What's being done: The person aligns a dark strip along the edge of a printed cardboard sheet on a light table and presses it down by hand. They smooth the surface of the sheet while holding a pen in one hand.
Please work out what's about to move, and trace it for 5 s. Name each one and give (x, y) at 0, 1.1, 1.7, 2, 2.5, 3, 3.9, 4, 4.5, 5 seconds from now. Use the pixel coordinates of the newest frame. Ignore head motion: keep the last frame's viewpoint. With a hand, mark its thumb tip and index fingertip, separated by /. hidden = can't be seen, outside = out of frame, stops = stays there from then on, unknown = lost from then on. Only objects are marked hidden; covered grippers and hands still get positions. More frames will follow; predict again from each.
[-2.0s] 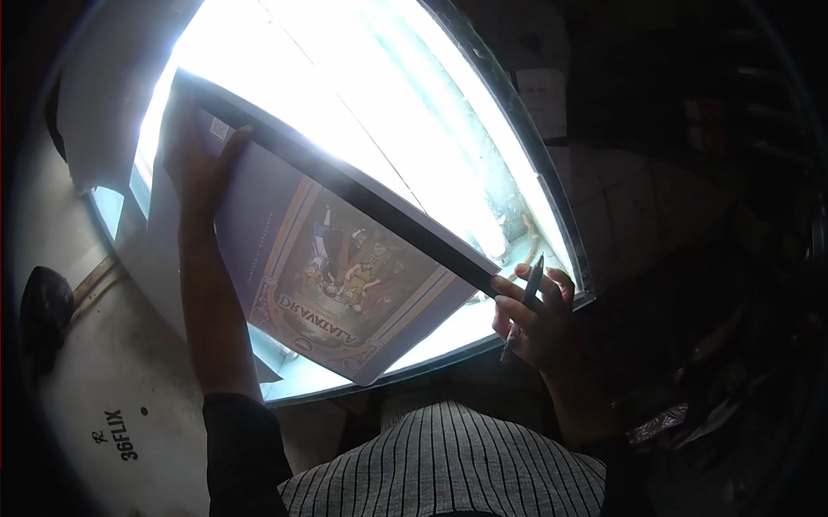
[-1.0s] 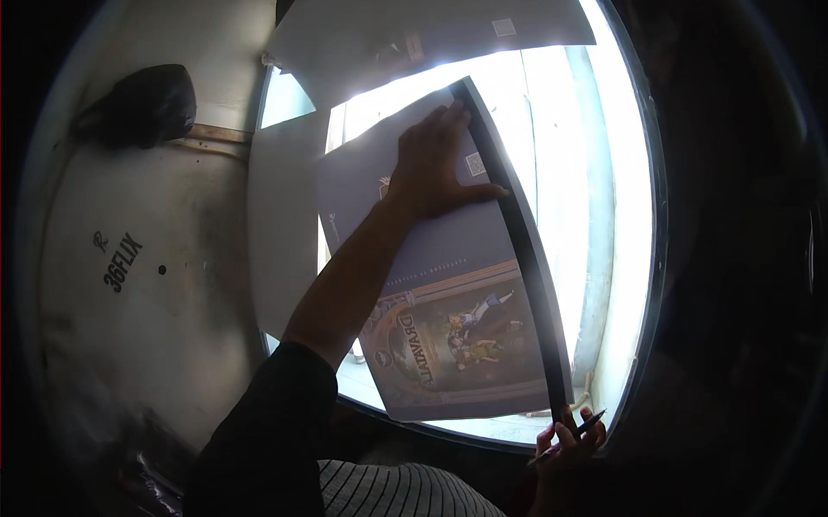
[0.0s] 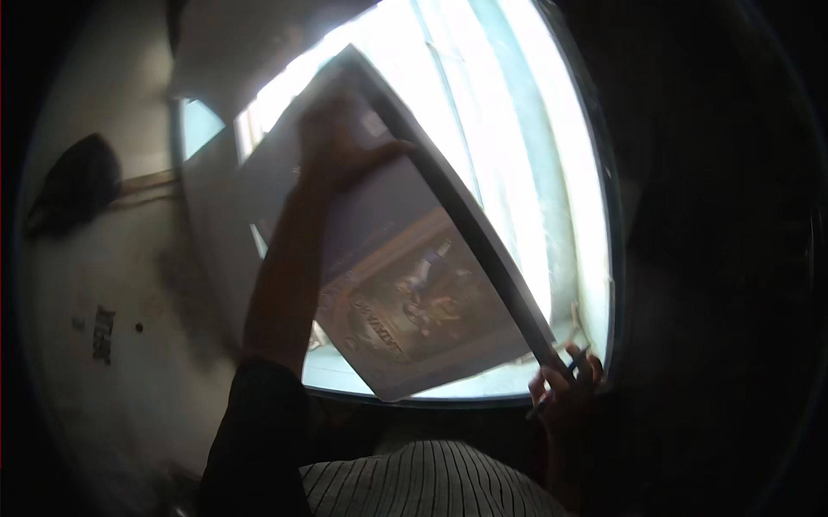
purple printed cover sheet: (369, 230) (369, 230) (369, 230) (369, 230) (364, 228) (435, 206) (447, 201) stops
long dark ruler strip: (459, 207) (464, 187) (470, 179) (462, 195) (455, 206) (582, 185) (450, 207) stops
dark pen: (559, 381) (453, 110) (413, 54) (533, 274) (620, 342) (572, 360) (508, 361) (505, 365) (523, 359) (525, 361)
left hand: (402, 142)/(355, 73) (429, 159)/(359, 72) (439, 159)/(369, 73) (411, 150)/(348, 69) (379, 146)/(304, 103) (454, 288)/(476, 208) (422, 194)/(391, 132) (422, 191)/(388, 133) (419, 187)/(376, 125) unknown
right hand: (544, 370)/(548, 367) (445, 109)/(449, 95) (388, 51)/(395, 49) (520, 273)/(524, 266) (549, 361)/(582, 336) (540, 365)/(560, 339) (495, 369)/(478, 356) (491, 374)/(472, 362) (505, 366)/(493, 347) (507, 365)/(499, 346)

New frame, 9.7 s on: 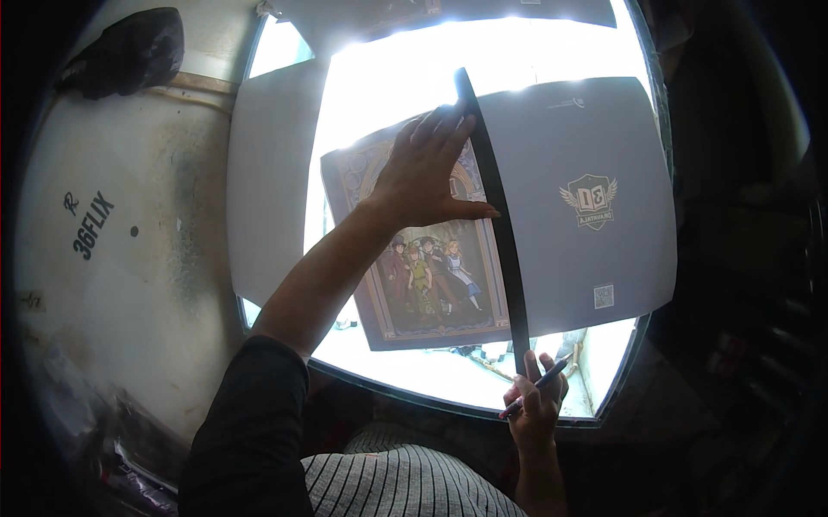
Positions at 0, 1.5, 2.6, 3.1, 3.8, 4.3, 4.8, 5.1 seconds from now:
long dark ruler strip: (502, 222) (511, 232) (491, 236) (490, 235) (496, 230) (496, 231) stops
dark pen: (538, 386) (528, 128) (527, 404) (527, 404) (529, 403) (530, 405) (519, 136) (523, 146)
left hand: (489, 214)/(466, 114) (504, 220)/(474, 109) unknown
right hand: (514, 384)/(517, 376) (511, 125)/(514, 118) (506, 401)/(513, 388) (508, 404)/(512, 389) (511, 401)/(512, 394) (513, 400)/(513, 393) (507, 136)/(512, 128) (507, 143)/(510, 137)

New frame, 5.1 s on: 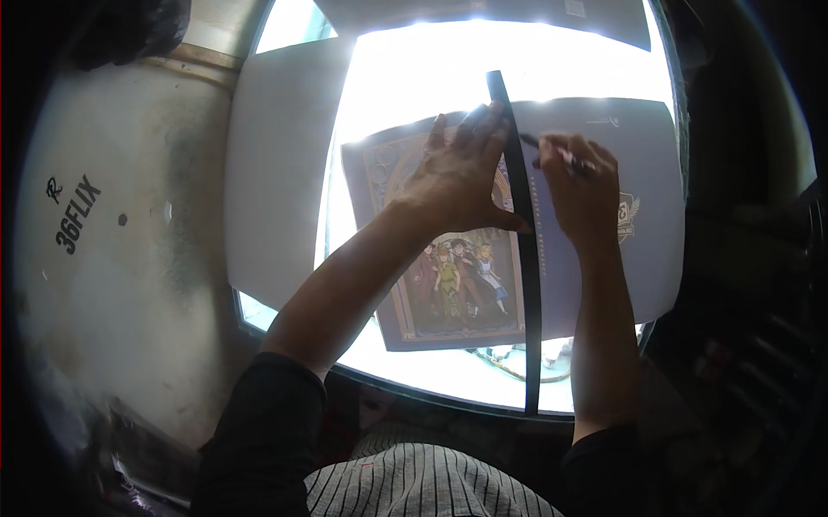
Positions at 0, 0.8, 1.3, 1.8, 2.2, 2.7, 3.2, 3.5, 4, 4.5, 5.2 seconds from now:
purple printed cover sheet: (528, 222) (521, 216) outside outside stops
purple printed cover sheet: (281, 171) (281, 171) (281, 171) (279, 168) (385, 237) (428, 249) (458, 244) (450, 243) (446, 243) (436, 241) (436, 241)
long dark ruler strip: (527, 239) (503, 227) (535, 216) (535, 215) (544, 219) (557, 231) (565, 280) (577, 272) (590, 249) (549, 240) (551, 237)
dark pen: (559, 155) (540, 390) (539, 396) (548, 394) (553, 394) (572, 399) (577, 420) (588, 422) (608, 423) (586, 390) (573, 397)
left hand: (522, 230)/(503, 114) (484, 161)/(449, 92) outside (342, 98)/(308, 55) (485, 351)/(456, 289) (485, 296)/(475, 234) (547, 251)/(552, 193) (542, 245)/(540, 184) (538, 211)/(532, 157) (522, 151)/(512, 96) (534, 153)/(517, 89)
right hand: (544, 150)/(545, 144) (511, 391)/(523, 375) (516, 390)/(524, 377) (523, 392)/(528, 375) (532, 387)/(540, 374) (543, 394)/(568, 381) (560, 402)/(595, 397) (595, 385)/(613, 385) (576, 418)/(588, 409) (544, 389)/(560, 376) (541, 395)/(547, 390)

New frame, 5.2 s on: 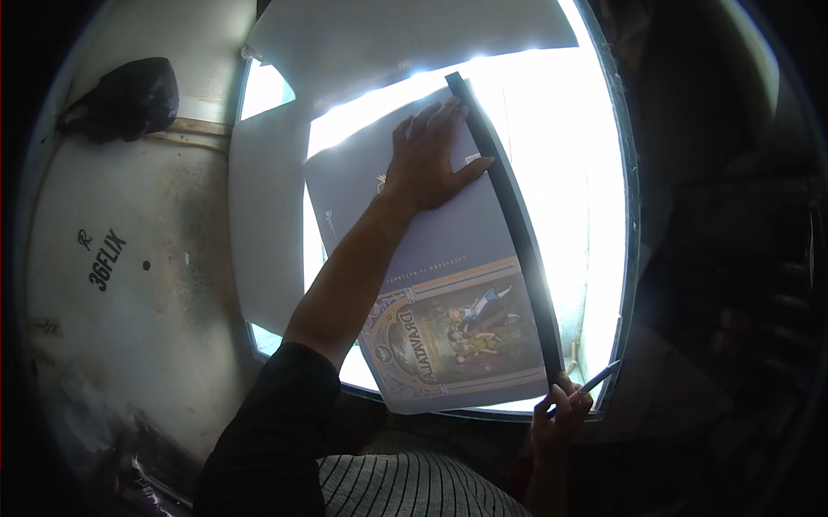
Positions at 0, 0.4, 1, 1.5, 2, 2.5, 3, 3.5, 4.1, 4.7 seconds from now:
long dark ruler strip: (520, 230) (520, 229) (524, 239) (517, 256) (517, 257) (503, 254) (517, 259) (512, 235) (516, 235) (526, 245)
left hand: (485, 157)/(458, 104) (485, 158)/(458, 106) (487, 162)/(463, 106) (471, 147)/(457, 100) (469, 147)/(455, 99) unknown

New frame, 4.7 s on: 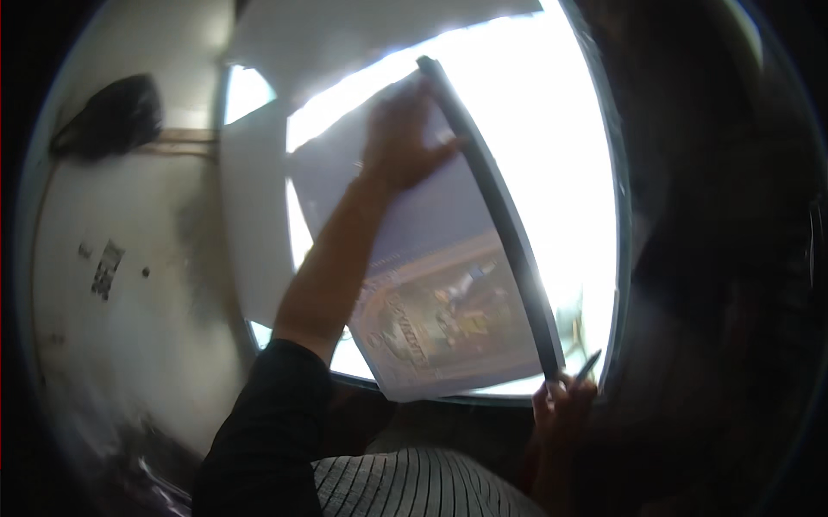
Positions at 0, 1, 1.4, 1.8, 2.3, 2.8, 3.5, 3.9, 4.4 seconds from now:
long dark ruler strip: (502, 217) (481, 221) (482, 197) (485, 186) (481, 186) (495, 196) (494, 227) (499, 215) (499, 218)
dark pen: (581, 375) (567, 364) (571, 148) (456, 52) (451, 49) (529, 178) (608, 370) (613, 374) (593, 375)
left hand: (449, 133)/(422, 81) (448, 155)/(415, 73) (472, 177)/(422, 82) (478, 173)/(429, 81) (475, 174)/(426, 81) (476, 167)/(426, 70) (457, 164)/(421, 74) stops
right hand: (544, 381)/(550, 379) (532, 380)/(540, 376) (585, 209)/(581, 163) (447, 45)/(451, 41) (431, 41)/(437, 43) (512, 178)/(509, 162) (571, 385)/(584, 374) (567, 386)/(579, 382) (543, 377)/(555, 372)

